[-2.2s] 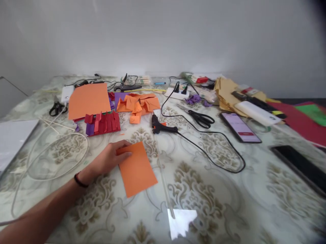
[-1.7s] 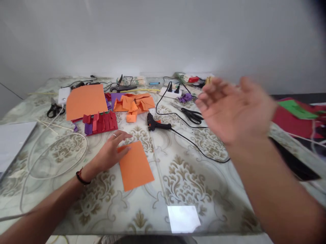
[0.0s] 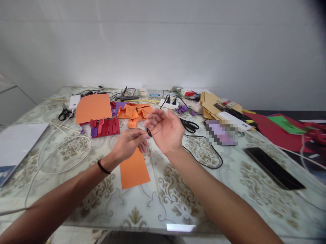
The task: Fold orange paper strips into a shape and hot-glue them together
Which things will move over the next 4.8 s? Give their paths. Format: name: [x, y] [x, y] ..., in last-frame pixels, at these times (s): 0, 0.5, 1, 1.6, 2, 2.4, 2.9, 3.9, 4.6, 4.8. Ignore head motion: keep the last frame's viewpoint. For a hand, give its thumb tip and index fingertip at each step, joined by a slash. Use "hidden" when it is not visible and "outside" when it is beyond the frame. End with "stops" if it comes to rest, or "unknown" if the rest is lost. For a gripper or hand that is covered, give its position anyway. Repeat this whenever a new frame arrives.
small orange paper sheet: [134, 169] [134, 169] [134, 165] [135, 165] [135, 166] [136, 166] [135, 165] [137, 152] [139, 151] [140, 146]
left hand: [151, 135]/[147, 143] [108, 137]/[104, 141] [121, 143]/[126, 139] [129, 159]/[133, 143] [129, 159]/[134, 146] [130, 158]/[132, 144] [128, 156]/[134, 143] [127, 142]/[128, 146] [128, 152]/[132, 135] [118, 137]/[131, 139]
right hand: [167, 108]/[155, 112] [141, 169]/[137, 155] [136, 168]/[131, 145] [136, 164]/[134, 153] [141, 186]/[135, 157] [140, 185]/[135, 159] [140, 180]/[137, 152] [148, 160]/[143, 157] [148, 158]/[145, 151] [151, 149]/[148, 156]

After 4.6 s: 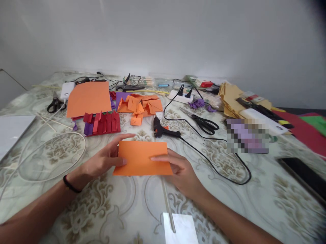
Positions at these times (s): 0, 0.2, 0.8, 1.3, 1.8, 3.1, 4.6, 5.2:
small orange paper sheet: [143, 158] [145, 153] [144, 154] [145, 154] [146, 158] [144, 166] [144, 162] [142, 169]
left hand: [129, 161]/[135, 136] [116, 142]/[134, 142] [132, 155]/[129, 161] [132, 154]/[130, 139] [134, 156]/[135, 151] [138, 166]/[147, 157] [136, 161]/[143, 154] [137, 169]/[151, 162]
right hand: [155, 171]/[151, 160] [161, 159]/[155, 166] [161, 155]/[153, 164] [162, 153]/[159, 154] [159, 154]/[155, 156] [156, 157]/[153, 164] [159, 153]/[154, 159] [156, 156]/[153, 165]

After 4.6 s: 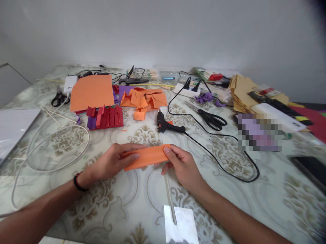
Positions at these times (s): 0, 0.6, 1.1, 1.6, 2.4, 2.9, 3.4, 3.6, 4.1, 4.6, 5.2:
small orange paper sheet: [147, 157] [145, 163] [145, 162] [144, 157] [146, 167] [144, 160] [146, 162] [146, 163] [145, 164] [147, 165] [145, 167]
left hand: [139, 155]/[146, 148] [140, 163]/[154, 156] [140, 162]/[155, 152] [137, 156]/[152, 146] [141, 168]/[156, 158] [139, 163]/[153, 151] [140, 165]/[154, 149] [141, 166]/[155, 150] [142, 166]/[152, 146] [143, 167]/[152, 148] [143, 165]/[150, 153]
right hand: [163, 147]/[157, 153] [159, 150]/[156, 159] [160, 150]/[155, 156] [162, 147]/[160, 159] [161, 149]/[157, 156] [162, 148]/[160, 155] [162, 148]/[160, 161] [162, 149]/[161, 163] [164, 147]/[160, 161] [159, 154]/[156, 170] [155, 158]/[157, 173]

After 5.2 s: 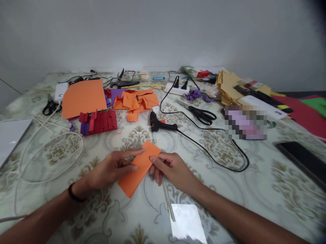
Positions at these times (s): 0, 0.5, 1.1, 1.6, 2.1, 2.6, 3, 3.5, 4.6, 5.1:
small orange paper sheet: [140, 168] [142, 167] [143, 163] [144, 161] [141, 165] [139, 162] [135, 158] [134, 155] [141, 172] [142, 182]
left hand: [138, 166]/[144, 154] [139, 170]/[146, 151] [138, 173]/[144, 147] [136, 174]/[143, 145] [137, 162]/[142, 152] [135, 157]/[128, 169] [132, 154]/[125, 166] [130, 152]/[126, 163] [138, 164]/[132, 176] [139, 164]/[139, 176]
right hand: [149, 158]/[152, 173] [148, 160]/[151, 172] [145, 164]/[151, 176] [144, 166]/[152, 179] [141, 172]/[151, 187] [143, 173]/[153, 185] [142, 175]/[151, 186] [143, 175]/[150, 187] [143, 169]/[155, 189] [144, 171]/[155, 188]

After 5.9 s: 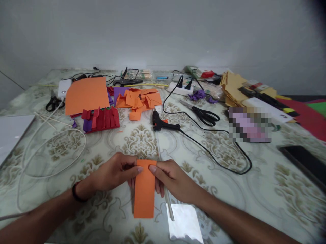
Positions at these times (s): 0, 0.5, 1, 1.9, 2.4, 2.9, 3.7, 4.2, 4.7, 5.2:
small orange paper sheet: [145, 188] [146, 191] [151, 200] [149, 195] [126, 148] [145, 163] [143, 166] [140, 168] [144, 162] [145, 166]
left hand: [145, 171]/[139, 180] [145, 171]/[141, 180] [147, 172]/[140, 185] [144, 169]/[139, 177] [114, 131]/[114, 136] [131, 145]/[134, 143] [138, 164]/[125, 171] [141, 163]/[137, 179] [123, 159]/[142, 155] [141, 180]/[148, 150]
right hand: [147, 166]/[155, 186] [148, 166]/[156, 186] [146, 167]/[158, 185] [144, 174]/[157, 185] [146, 176]/[155, 187] [155, 166]/[147, 161] [153, 157]/[157, 169] [150, 158]/[152, 169] [154, 162]/[146, 161] [156, 159]/[150, 161]

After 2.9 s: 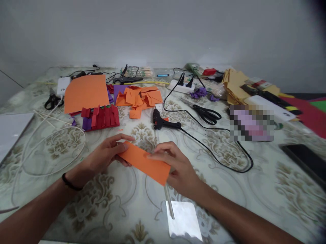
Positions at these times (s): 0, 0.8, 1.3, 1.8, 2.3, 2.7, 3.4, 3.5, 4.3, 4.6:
small orange paper sheet: [145, 162] [143, 164] [140, 166] [144, 161] [146, 164] [139, 161] [143, 171] [142, 171] [134, 166] [134, 165]
left hand: [131, 143]/[134, 141] [139, 162]/[125, 170] [141, 161]/[137, 177] [124, 158]/[143, 153] [141, 178]/[148, 148] [134, 155]/[132, 161] [136, 164]/[137, 169] [136, 164]/[138, 169] [131, 158]/[130, 160] [130, 157]/[129, 160]
right hand: [155, 164]/[147, 160] [154, 155]/[158, 167] [150, 157]/[152, 167] [154, 160]/[146, 160] [156, 158]/[150, 160] [162, 157]/[150, 149] [148, 164]/[148, 165] [147, 165]/[147, 165] [155, 166]/[153, 165] [159, 154]/[158, 154]

